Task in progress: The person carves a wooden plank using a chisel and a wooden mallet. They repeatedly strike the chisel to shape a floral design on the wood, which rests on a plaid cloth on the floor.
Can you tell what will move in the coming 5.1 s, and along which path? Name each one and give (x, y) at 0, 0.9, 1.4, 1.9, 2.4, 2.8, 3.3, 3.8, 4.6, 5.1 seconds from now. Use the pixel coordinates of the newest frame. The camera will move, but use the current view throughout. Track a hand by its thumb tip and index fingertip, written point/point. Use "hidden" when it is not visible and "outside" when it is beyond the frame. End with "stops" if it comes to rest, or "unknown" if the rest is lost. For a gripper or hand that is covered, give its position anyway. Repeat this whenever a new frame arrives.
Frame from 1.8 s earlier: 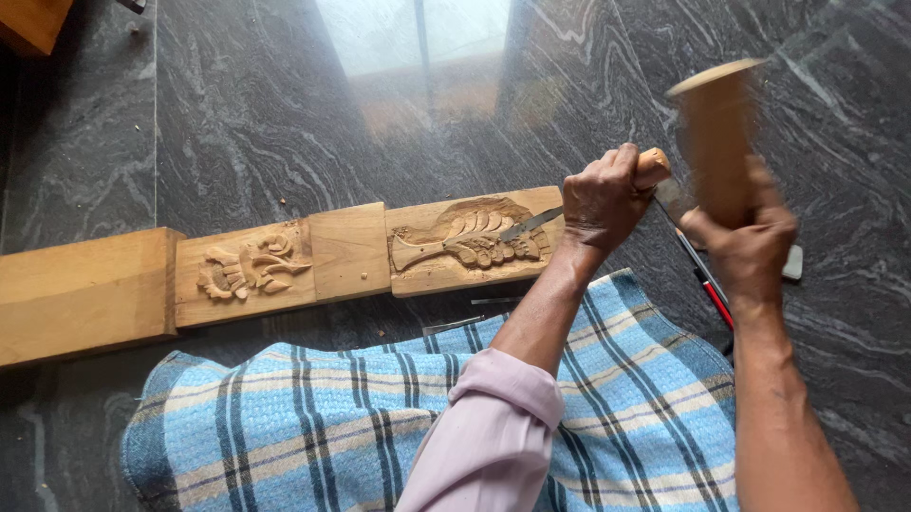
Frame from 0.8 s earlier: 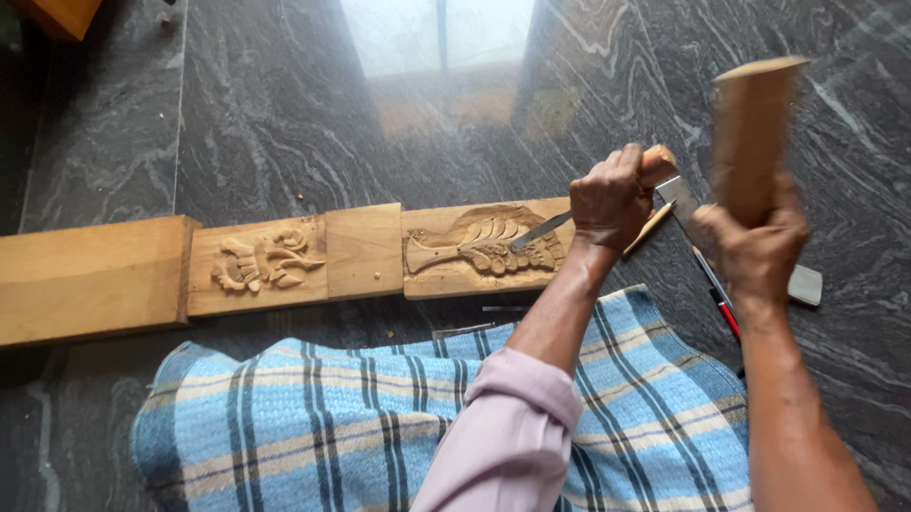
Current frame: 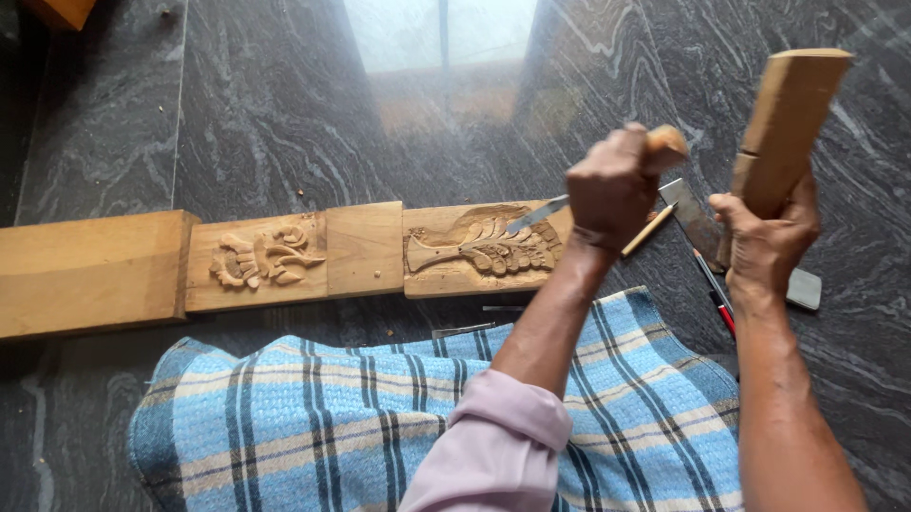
wood-handled chisel: (598, 186) (586, 189) (575, 177) (570, 180) (513, 147) (619, 229) (605, 212) (602, 210) (591, 198) (581, 187)
wooden block mallet: (779, 149) (777, 145) (696, 90) (674, 96) (738, 225) (793, 244) (790, 223) (792, 214) (710, 153) (695, 122)
left hand: (665, 142)/(640, 137) (633, 144)/(624, 140) (614, 127)/(606, 119) (602, 128)/(593, 113) (571, 93)/(542, 74) (697, 204)/(685, 193) (668, 175)/(655, 179) (658, 174)/(652, 169) (638, 158)/(635, 147) (615, 141)/(609, 128)
right hand: (712, 197)/(770, 150) (710, 198)/(766, 146) (695, 150)/(715, 87) (681, 156)/(698, 69) (700, 266)/(727, 238) (746, 250)/(750, 252) (742, 241)/(754, 230) (733, 233)/(758, 225) (691, 210)/(730, 137) (691, 178)/(728, 91)

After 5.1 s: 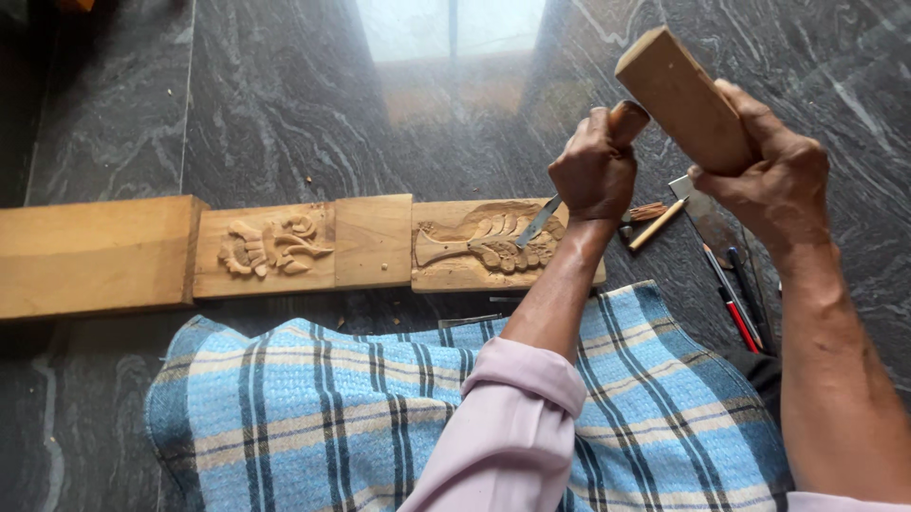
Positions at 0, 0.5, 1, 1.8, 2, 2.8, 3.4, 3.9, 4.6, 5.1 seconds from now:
wood-handled chisel: (579, 176) (633, 247) (630, 245) (619, 245) (613, 246) (482, 197) (465, 217) (475, 220) (478, 206) (498, 202)
wooden block mallet: (692, 111) (821, 248) (827, 241) (748, 233) (749, 235) (755, 242) (761, 243) (761, 242) (494, 94) (704, 178)
left hand: (613, 131)/(607, 118) (713, 232)/(707, 217) (708, 234)/(689, 226) (690, 232)/(680, 225) (680, 232)/(676, 225) (484, 136)/(489, 136) (455, 159)/(458, 166) (473, 173)/(477, 172) (506, 190)/(504, 183) (499, 161)/(493, 158)
right hand: (687, 166)/(724, 79) (764, 258)/(792, 249) (772, 256)/(799, 248) (715, 275)/(755, 233) (710, 273)/(755, 231) (713, 273)/(753, 236) (716, 273)/(751, 242) (717, 275)/(765, 230) (563, 144)/(598, 75) (666, 253)/(728, 185)

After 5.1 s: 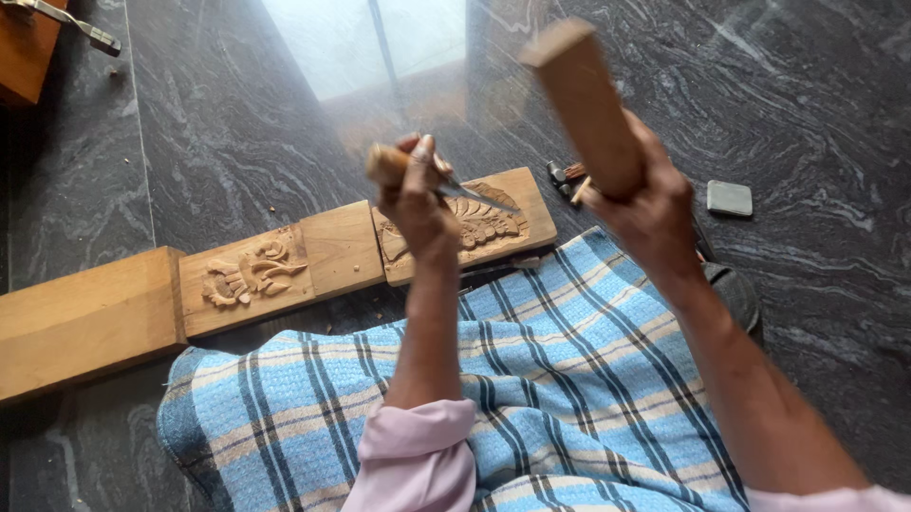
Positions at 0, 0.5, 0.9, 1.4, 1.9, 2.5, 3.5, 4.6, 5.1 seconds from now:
wood-handled chisel: (438, 185) (440, 191) (441, 192) (451, 191) (444, 229) (438, 235) (439, 173) (451, 192) (446, 194)
wooden block mallet: (595, 119) (641, 175) (636, 176) (633, 177) (456, 193) (409, 201) (632, 171) (569, 151) (481, 143)
left hand: (430, 149)/(425, 148) (451, 160)/(444, 153) (453, 161)/(446, 156) (479, 169)/(469, 162) (470, 201)/(437, 204) (466, 204)/(461, 204) (443, 125)/(440, 128) (475, 167)/(470, 165) (451, 172)/(453, 174)
right hand: (585, 190)/(616, 121) (613, 224)/(644, 179) (608, 225)/(640, 180) (608, 227)/(638, 183) (491, 201)/(469, 162) (474, 205)/(435, 166) (603, 229)/(648, 173) (575, 201)/(610, 132) (519, 170)/(513, 103)

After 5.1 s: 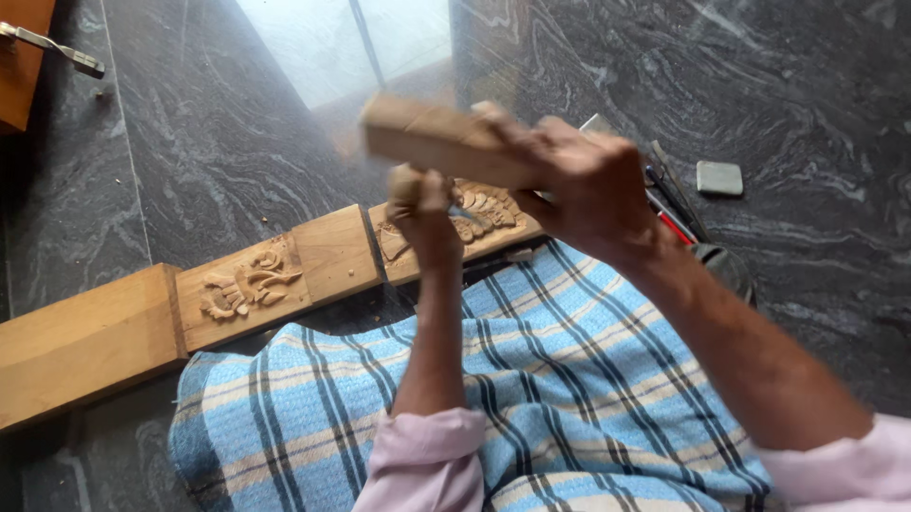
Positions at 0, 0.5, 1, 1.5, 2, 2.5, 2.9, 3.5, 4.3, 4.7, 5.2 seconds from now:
wood-handled chisel: (431, 199) (434, 129) (396, 230) (493, 198) (580, 238) (566, 232) (567, 225) (568, 220) (555, 207) (557, 202) (549, 197)
wooden block mallet: (458, 146) (659, 161) (651, 167) (675, 172) (798, 239) (788, 230) (736, 233) (778, 213) (662, 180) (731, 138) (664, 158)
left hand: (435, 176)/(436, 178) (476, 112)/(462, 93) (449, 207)/(447, 205) (564, 167)/(569, 142) (655, 243)/(638, 227) (638, 233)/(622, 219) (624, 217)/(624, 205) (622, 212)/(619, 200) (608, 182)/(601, 169) (608, 181)/(598, 164) (597, 163)/(589, 156)
right hand: (500, 171)/(488, 104) (630, 195)/(643, 175) (626, 195)/(637, 184) (645, 197)/(653, 194) (758, 258)/(765, 257) (729, 259)/(754, 244) (651, 297)/(720, 241) (695, 254)/(751, 224) (666, 234)/(710, 173) (672, 201)/(723, 140) (646, 219)/(697, 145)

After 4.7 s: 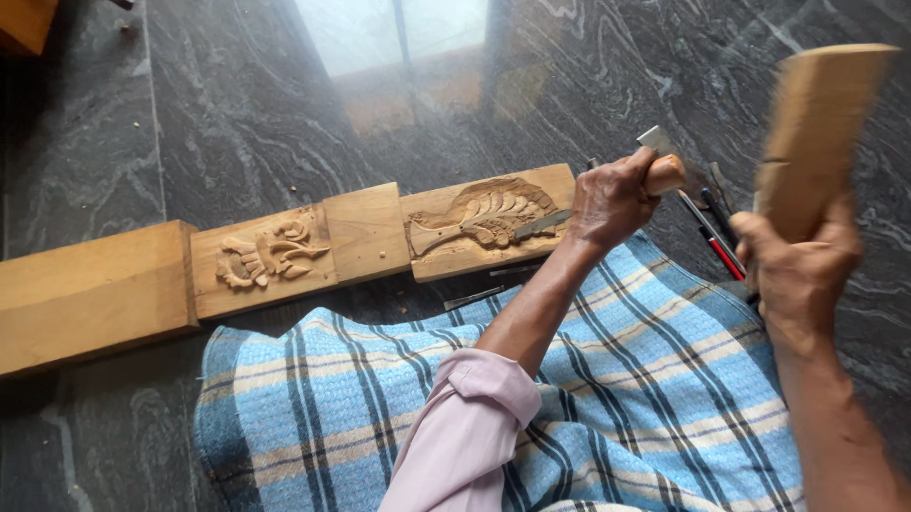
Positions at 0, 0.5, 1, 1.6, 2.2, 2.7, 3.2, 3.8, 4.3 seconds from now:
wooden block mallet: (807, 159) (728, 172) (716, 183) (765, 168) (794, 173) (807, 170) (730, 214) (717, 217) (763, 207)
left hand: (655, 189)/(648, 169) (646, 169)/(640, 160) (641, 177)/(636, 166) (684, 177)/(663, 168) (684, 213)/(660, 203) (680, 210)/(655, 199) (672, 203)/(655, 196) (657, 199)/(653, 189) (654, 194)/(648, 188)
right hand: (731, 218)/(797, 160) (698, 233)/(767, 163) (699, 243)/(758, 169) (715, 227)/(779, 167) (731, 216)/(782, 174) (738, 218)/(797, 175) (708, 271)/(778, 220) (687, 267)/(738, 218) (688, 258)/(745, 209)

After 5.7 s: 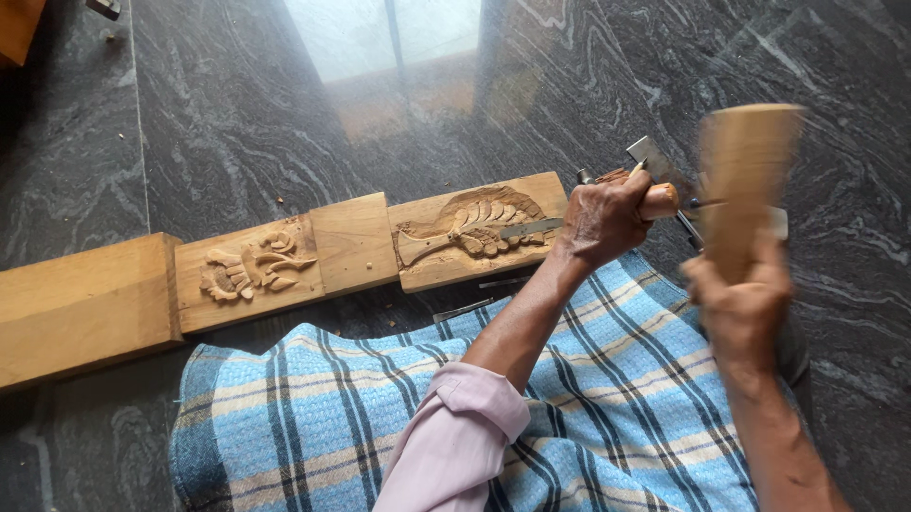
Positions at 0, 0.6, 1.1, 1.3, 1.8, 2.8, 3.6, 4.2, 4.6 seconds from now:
wood-handled chisel: (589, 218) (585, 216) (584, 208) (593, 208) (579, 213) (590, 206) (577, 205) (572, 197) (570, 190)
wooden block mallet: (743, 202) (706, 209) (764, 181) (749, 188) (762, 189) (762, 186) (736, 179) (682, 174) (731, 130)
left hand: (645, 200)/(640, 196) (643, 202)/(641, 187) (636, 186)/(632, 177) (663, 190)/(651, 187) (644, 195)/(637, 190) (659, 184)/(650, 174) (631, 183)/(628, 174) (637, 176)/(621, 161) (646, 151)/(615, 156)
right hand: (689, 262)/(755, 204) (689, 261)/(739, 209) (700, 237)/(743, 202) (694, 242)/(741, 202) (701, 232)/(746, 205) (698, 235)/(745, 200) (678, 241)/(724, 176) (674, 229)/(709, 169) (680, 187)/(712, 153)

